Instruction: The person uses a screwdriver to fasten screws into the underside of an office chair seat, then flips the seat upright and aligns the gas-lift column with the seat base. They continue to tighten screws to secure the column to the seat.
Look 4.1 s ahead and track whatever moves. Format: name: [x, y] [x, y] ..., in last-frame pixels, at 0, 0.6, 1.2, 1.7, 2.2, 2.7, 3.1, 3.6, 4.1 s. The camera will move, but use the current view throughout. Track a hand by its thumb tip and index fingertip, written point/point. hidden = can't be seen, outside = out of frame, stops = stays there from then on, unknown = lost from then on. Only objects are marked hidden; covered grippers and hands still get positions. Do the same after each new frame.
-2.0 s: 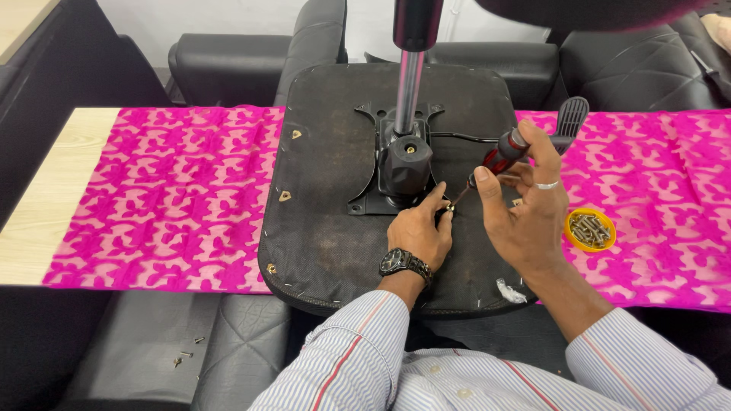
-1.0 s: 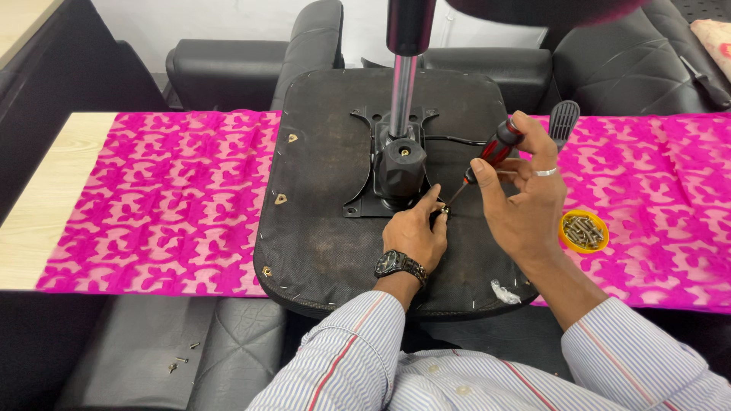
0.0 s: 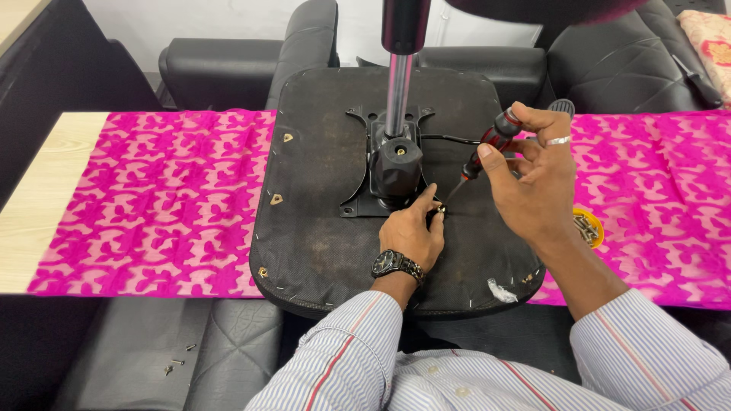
right hand: [485, 150]/[517, 113] [474, 149]/[505, 109] [473, 148]/[501, 108] [474, 147]/[505, 108] [477, 141]/[506, 110] [468, 143]/[497, 107] [477, 141]/[501, 111] [475, 148]/[503, 113] [472, 148]/[500, 114]

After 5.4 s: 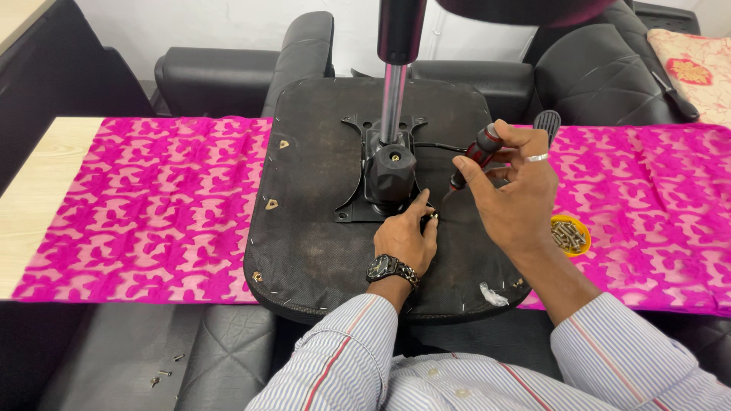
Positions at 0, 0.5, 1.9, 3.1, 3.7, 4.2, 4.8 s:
red and black screwdriver: [473, 159] [469, 161] [458, 155] [464, 157] [474, 158] stops
right hand: [462, 162]/[496, 128] [460, 168]/[492, 135] [457, 159]/[476, 121] [463, 155]/[480, 120] [467, 160]/[494, 129] [473, 161]/[500, 131] [472, 164]/[500, 123]

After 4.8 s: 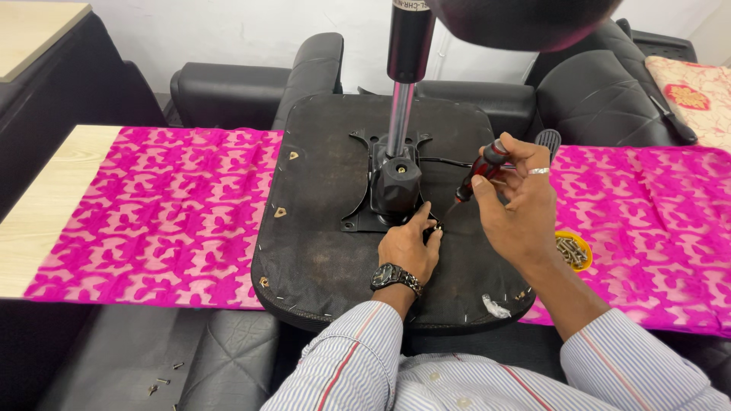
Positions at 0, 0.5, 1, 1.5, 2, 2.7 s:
right hand: [475, 178]/[502, 139] [480, 177]/[507, 141] [471, 180]/[503, 147] [467, 180]/[500, 149] [460, 178]/[487, 148] [457, 178]/[484, 153]

